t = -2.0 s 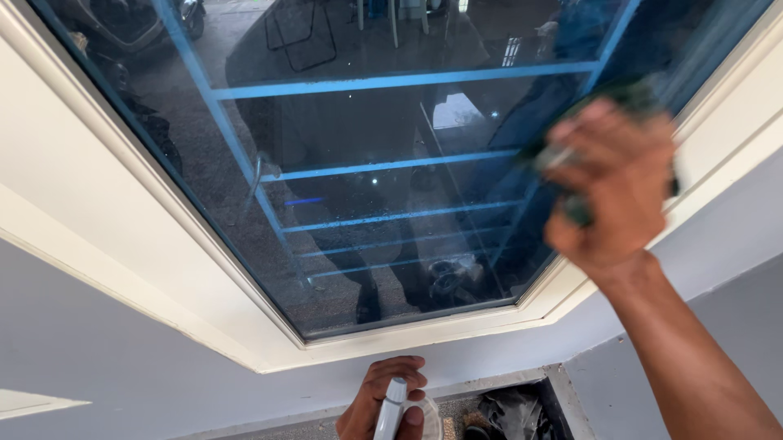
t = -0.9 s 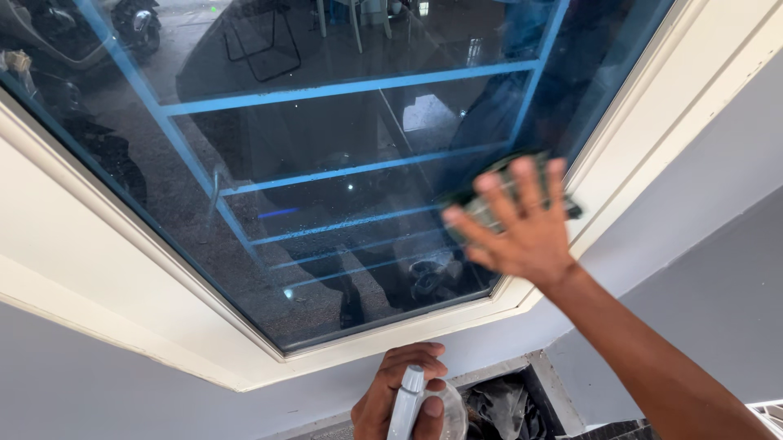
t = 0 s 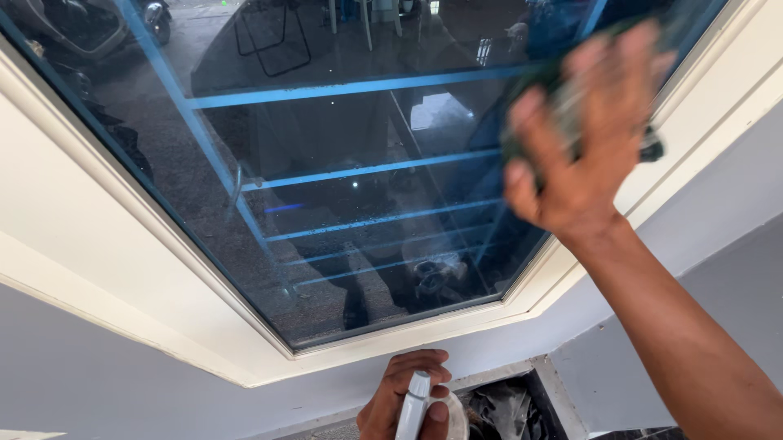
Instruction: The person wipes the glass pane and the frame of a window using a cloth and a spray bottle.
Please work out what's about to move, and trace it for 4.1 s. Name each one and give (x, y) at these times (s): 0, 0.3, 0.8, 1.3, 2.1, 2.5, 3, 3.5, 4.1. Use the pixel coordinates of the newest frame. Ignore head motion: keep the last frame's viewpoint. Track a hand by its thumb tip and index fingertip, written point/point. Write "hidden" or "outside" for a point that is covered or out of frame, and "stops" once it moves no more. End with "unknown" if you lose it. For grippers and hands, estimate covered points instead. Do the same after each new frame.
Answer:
green plaid cloth: (581, 108) (506, 158) (486, 199) (531, 124) (427, 180) (419, 155) (432, 202) (477, 242) (472, 253)
clear spray bottle with grey trigger head: (421, 412) (420, 415) (402, 421) (395, 430) (385, 436) (384, 436) (377, 433) (392, 429) (408, 417)
left hand: (439, 379)/(435, 373) (438, 381)/(435, 375) (421, 388)/(417, 383) (412, 396)/(408, 391) (399, 402)/(397, 395) (395, 399)/(391, 395) (389, 395)/(387, 388) (409, 392)/(405, 386) (425, 384)/(421, 379)
right hand: (513, 159)/(515, 91) (451, 212)/(441, 170) (448, 215)/(413, 216) (504, 133)/(472, 113) (371, 244)/(351, 181) (369, 213)/(342, 170) (381, 221)/(351, 208) (431, 259)/(411, 244) (443, 254)/(427, 256)

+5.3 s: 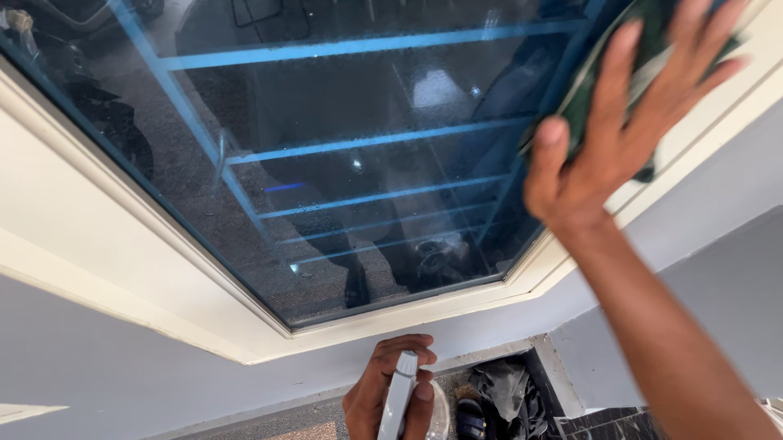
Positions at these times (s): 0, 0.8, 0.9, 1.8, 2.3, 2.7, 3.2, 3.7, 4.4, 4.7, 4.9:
green plaid cloth: (624, 88) (628, 55) (611, 69) (551, 137) (504, 222) (484, 218) (489, 228) (453, 257) (541, 69) (436, 264) (423, 303)
clear spray bottle with grey trigger head: (407, 401) (396, 402) (394, 400) (390, 400) (386, 397) (384, 397) (383, 399) (383, 398) (379, 404) (373, 404) (371, 410)
left hand: (425, 368)/(423, 362) (414, 369)/(411, 361) (411, 368)/(410, 359) (408, 365)/(404, 359) (402, 365)/(402, 351) (399, 365)/(400, 352) (399, 370)/(399, 355) (398, 367)/(398, 353) (394, 369)/(393, 358) (387, 377)/(389, 356) (386, 378)/(385, 361)
right hand: (544, 117)/(609, 35) (552, 111)/(625, 6) (535, 116)/(600, 23) (497, 173)/(552, 100) (452, 240)/(483, 195) (425, 244)/(432, 197) (451, 218)/(427, 220) (415, 273)/(400, 260) (462, 138)/(459, 100) (398, 275)/(389, 261) (412, 329)/(384, 319)

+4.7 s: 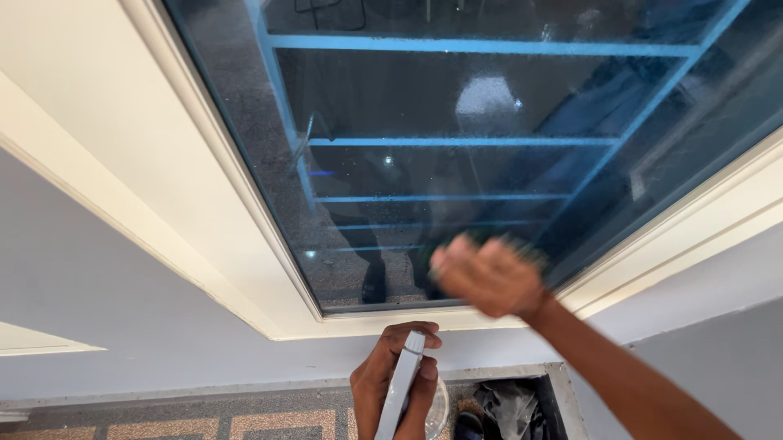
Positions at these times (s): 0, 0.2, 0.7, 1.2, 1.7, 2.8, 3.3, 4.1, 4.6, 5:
green plaid cloth: (487, 263) (457, 300) (644, 77) (439, 298) (512, 136) (464, 206) (455, 257) (445, 254) (437, 155) (413, 282)
clear spray bottle with grey trigger head: (409, 389) (406, 393) (402, 395) (386, 394) (388, 397) (384, 397) (384, 400) (378, 397) (384, 395) (367, 400)
left hand: (425, 364)/(432, 345) (424, 366)/(427, 349) (419, 368)/(422, 351) (403, 366)/(404, 352) (403, 369)/(404, 354) (398, 369)/(399, 355) (398, 373)/(399, 356) (392, 369)/(393, 353) (398, 369)/(399, 352) (382, 371)/(382, 352)
right hand: (445, 267)/(440, 251) (440, 324)/(415, 308) (556, 152)/(676, 64) (428, 321)/(398, 307) (481, 147)/(474, 158) (420, 265)/(403, 225) (430, 273)/(399, 266) (425, 273)/(402, 265) (400, 172)/(358, 174) (410, 306)/(390, 297)

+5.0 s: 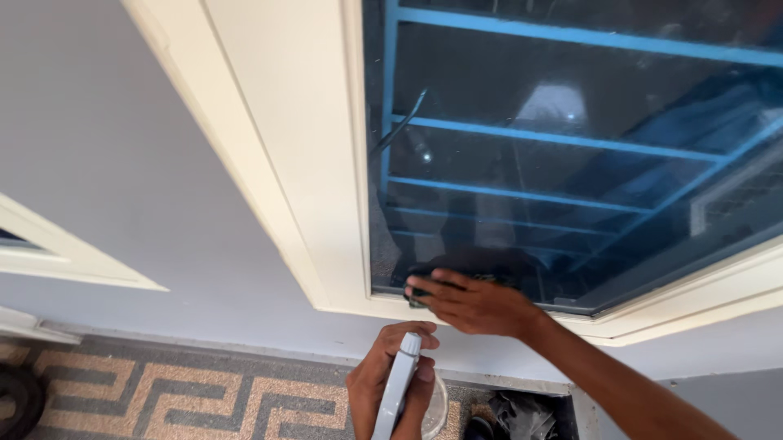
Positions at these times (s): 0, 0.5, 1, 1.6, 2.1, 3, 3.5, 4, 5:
green plaid cloth: (453, 286) (565, 81) (449, 278) (505, 42) (435, 291) (434, 210) (584, 10) (686, 36) outside
clear spray bottle with grey trigger head: (406, 389) (413, 392) (397, 386) (400, 392) (388, 391) (379, 390) (391, 384) (393, 377) (409, 374)
left hand: (423, 364)/(428, 345) (431, 364)/(436, 347) (414, 366)/(420, 342) (416, 368)/(421, 346) (404, 365)/(407, 345) (394, 362)/(396, 347) (407, 362)/(410, 346) (409, 361)/(413, 347) (423, 359)/(428, 347)
right hand: (446, 309)/(428, 296) (498, 184)/(495, 83) (435, 303)/(433, 297) (471, 100)/outside (427, 312)/(401, 295) (397, 199)/(387, 170) (532, 70)/outside unknown

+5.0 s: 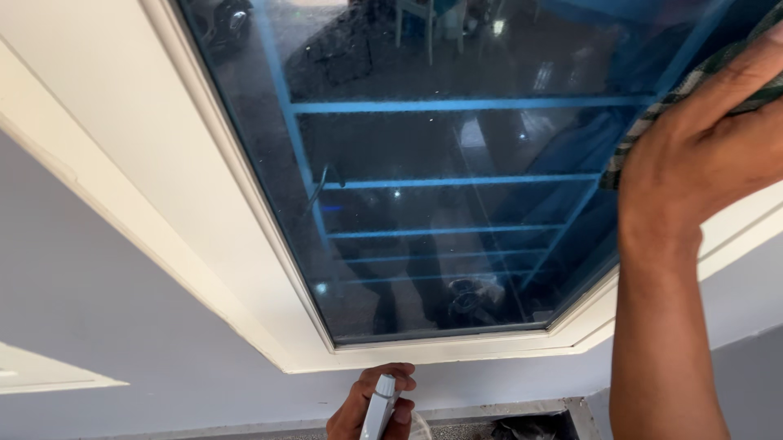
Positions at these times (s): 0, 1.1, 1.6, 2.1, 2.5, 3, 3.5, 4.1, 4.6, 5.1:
green plaid cloth: (697, 98) (716, 89) (404, 170) (394, 79) (405, 258) (477, 307) (558, 307) (384, 323) (507, 319) (546, 321)
clear spray bottle with grey trigger head: (385, 411) (379, 406) (381, 414) (405, 424) (390, 418) outside outside outside outside outside
left hand: (398, 392)/(399, 380) (391, 389)/(395, 376) (393, 398)/(395, 388) (409, 426)/(394, 431) (405, 433)/outside outside/(353, 426) (359, 426)/(353, 415) (349, 435)/(337, 407) (354, 422)/(348, 401) (390, 410)/(387, 386)
right hand: (767, 40)/(711, 86) (691, 84)/(782, 13) (346, 196)/(316, 171) (364, 114)/(316, 37) (384, 285)/(358, 275) (476, 319)/(441, 315) (548, 323)/(540, 302) (378, 339)/(372, 313) (498, 330)/(496, 306) (535, 325)/(540, 305)

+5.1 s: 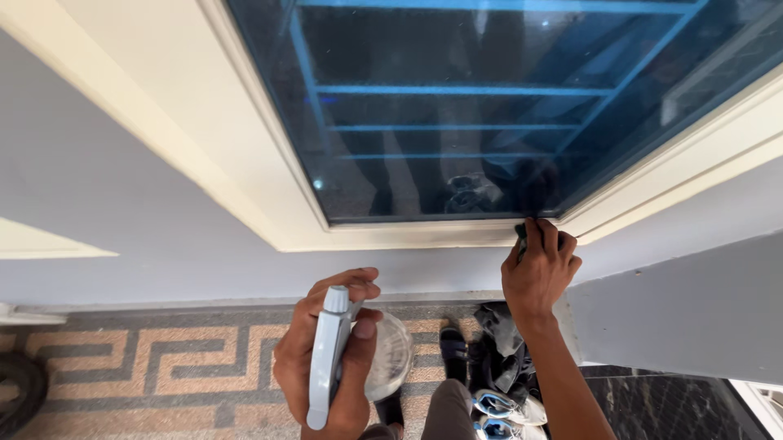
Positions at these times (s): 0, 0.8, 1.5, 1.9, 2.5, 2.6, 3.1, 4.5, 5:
green plaid cloth: (536, 238) (400, 242) (511, 243) (544, 236) (393, 241) (415, 242) (507, 245) (457, 285) (498, 286)
clear spray bottle with grey trigger head: (344, 354) (309, 369) (340, 356) (337, 354) (341, 349) (342, 350) (350, 352) (349, 349) (389, 390)
left hand: (363, 315)/(359, 291) (326, 327)/(319, 306) (361, 325)/(358, 299) (359, 317)/(356, 294) (358, 317)/(358, 289) (360, 314)/(359, 290) (367, 317)/(368, 294) (363, 324)/(363, 311) (401, 371)/(401, 361)
right hand: (524, 242)/(531, 223) (381, 251)/(381, 229) (508, 250)/(501, 231) (539, 240)/(536, 225) (369, 262)/(373, 233) (398, 257)/(397, 234) (494, 246)/(489, 234) (455, 267)/(456, 247) (528, 265)/(522, 261)

